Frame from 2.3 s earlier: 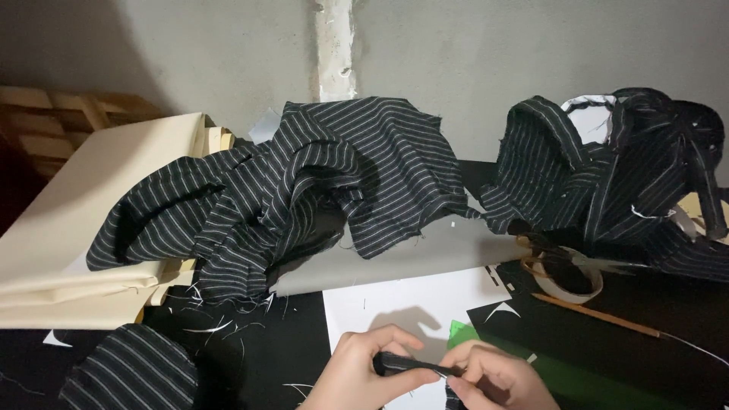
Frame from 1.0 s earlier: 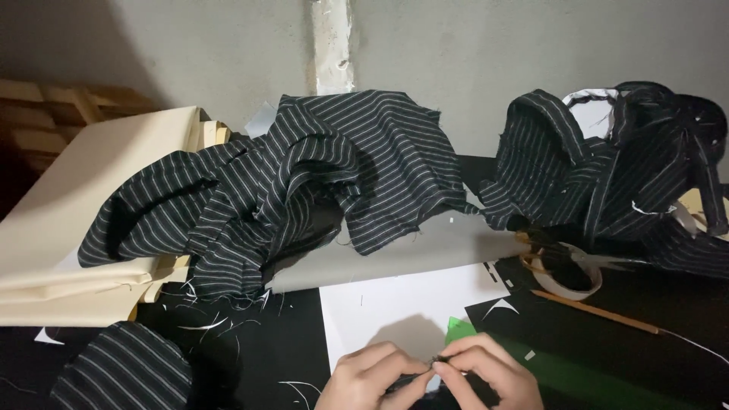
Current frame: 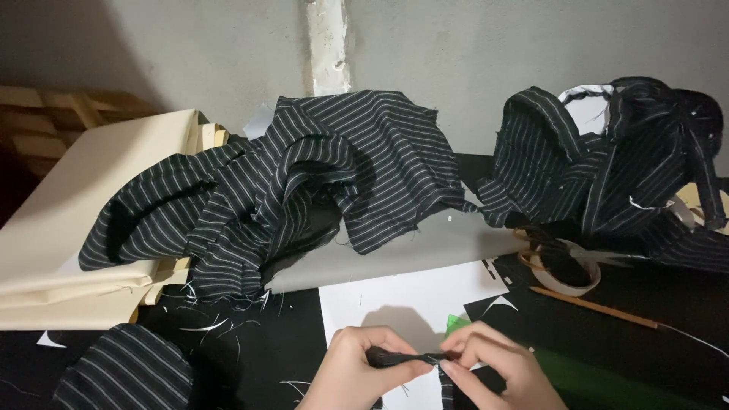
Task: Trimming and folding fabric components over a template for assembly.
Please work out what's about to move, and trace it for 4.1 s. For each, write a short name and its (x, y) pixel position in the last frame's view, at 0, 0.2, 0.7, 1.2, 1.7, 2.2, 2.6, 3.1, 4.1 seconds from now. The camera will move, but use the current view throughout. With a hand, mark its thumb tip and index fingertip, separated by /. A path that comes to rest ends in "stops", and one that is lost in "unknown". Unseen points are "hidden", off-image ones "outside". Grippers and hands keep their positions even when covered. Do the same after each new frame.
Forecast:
small pinstriped fabric piece folded over white template: (424, 363) (423, 365) (425, 366) (430, 374) (423, 371) (418, 375) (412, 368) (419, 371) (422, 387)
sewing needle with dark thread: hidden hidden hidden (430, 357) (436, 366) (451, 366) (462, 366) (476, 366) hidden
left hand: (427, 367)/(422, 361) (431, 368)/(426, 362) (432, 369)/(424, 364) (433, 375)/(427, 368) (436, 371)/(425, 363) outside/(437, 400) outside/(432, 402) outside/(436, 399) (441, 383)/(430, 373)
right hand: (447, 366)/(462, 388) (444, 370)/(472, 393) (443, 370)/(468, 401) (440, 359)/(454, 396) (444, 393)/(438, 383) (464, 402)/(446, 381) (455, 406)/(445, 395) (482, 351)/(472, 359) (448, 399)/(464, 387)

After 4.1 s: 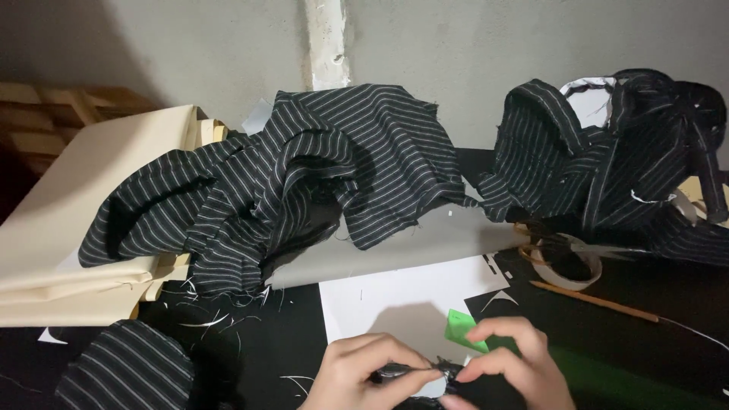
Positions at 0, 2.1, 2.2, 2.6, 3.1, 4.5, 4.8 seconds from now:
small pinstriped fabric piece folded over white template: (421, 382) (402, 319) (397, 320) (387, 316) (409, 355) (442, 400) (431, 396)
left hand: (441, 378)/(429, 367) (403, 346)/(396, 335) (403, 351)/(406, 340) (398, 350)/(399, 342) (429, 389)/(433, 385) (439, 398)/(443, 394) (453, 401)/(439, 379)
right hand: (448, 394)/(464, 382) (611, 326)/(611, 320) (683, 317)/(670, 288) (683, 280)/(682, 280) (516, 328)/(504, 350) (466, 358)/(461, 383) (463, 359)/(456, 383)

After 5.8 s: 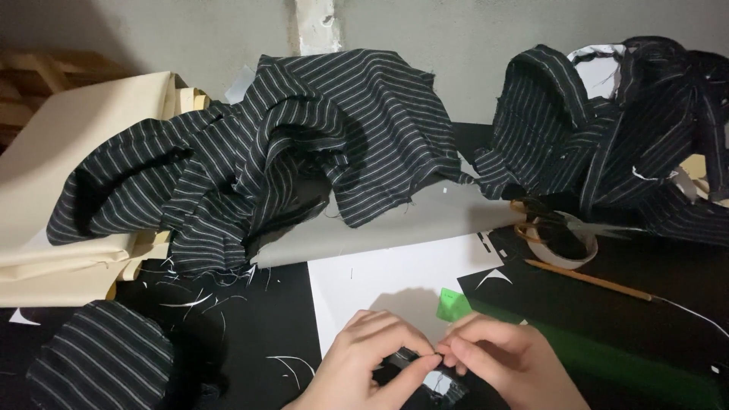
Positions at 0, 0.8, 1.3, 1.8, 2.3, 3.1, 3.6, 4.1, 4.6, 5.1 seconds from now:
small pinstriped fabric piece folded over white template: (424, 378) (397, 362) (394, 358) (392, 360) (396, 365) (392, 372) (390, 377) (387, 376) (381, 377) hidden
left hand: (438, 358)/(436, 358) (440, 358)/(439, 355) (416, 365)/(440, 362) (420, 365)/(440, 362) (428, 372)/(446, 376) (436, 381)/(441, 402) (449, 378)/(441, 392) (442, 371)/(422, 389) (439, 366)/(420, 389) unknown
right hand: (453, 344)/(439, 360) (485, 339)/(475, 346) (486, 369)/(478, 375) (479, 377)/(485, 390) outside/(516, 406) (491, 367)/(467, 378) (494, 393)/(499, 397) (491, 373)/(467, 380) (457, 375)/(450, 387) (449, 370)/(446, 402)

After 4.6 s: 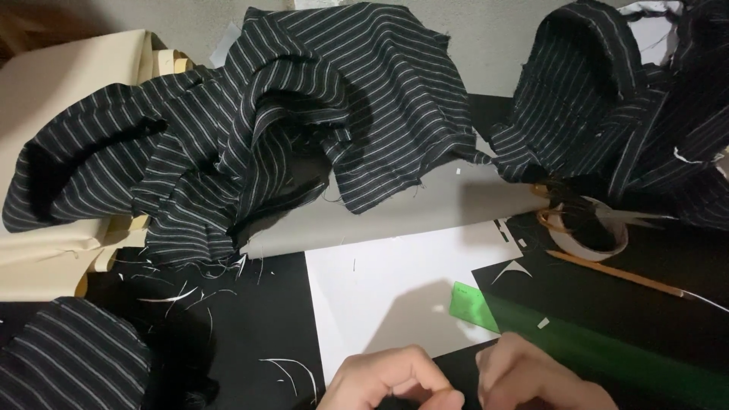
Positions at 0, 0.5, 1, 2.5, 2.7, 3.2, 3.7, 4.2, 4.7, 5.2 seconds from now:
small pinstriped fabric piece folded over white template: (394, 403) hidden hidden hidden hidden hidden hidden hidden hidden (410, 391)

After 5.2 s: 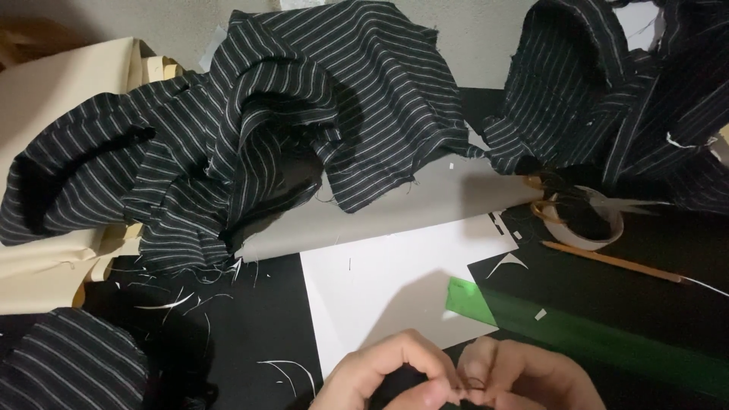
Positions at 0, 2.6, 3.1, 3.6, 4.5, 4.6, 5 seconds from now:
small pinstriped fabric piece folded over white template: (399, 387) (456, 372) (459, 392) outside (448, 392) (448, 392) (450, 400)
left hand: (450, 383)/(451, 392) outside outside outside (479, 399)/(466, 383) (479, 398)/(467, 383) outside/(478, 389)

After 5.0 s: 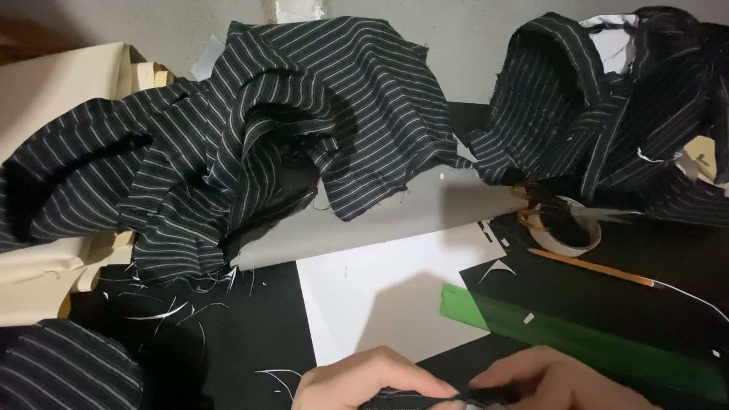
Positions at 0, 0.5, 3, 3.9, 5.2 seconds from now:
small pinstriped fabric piece folded over white template: (439, 400) (455, 401) hidden (422, 398) (385, 328)
sewing needle with dark thread: hidden hidden (659, 195) (641, 153) hidden
left hand: outside/(466, 387) outside/(461, 387) outside (439, 377)/(427, 372) (369, 295)/(364, 306)
right hand: outside/(488, 404) outside/(471, 378) (655, 209)/(642, 206) (627, 190)/(627, 189) (512, 361)/(534, 362)

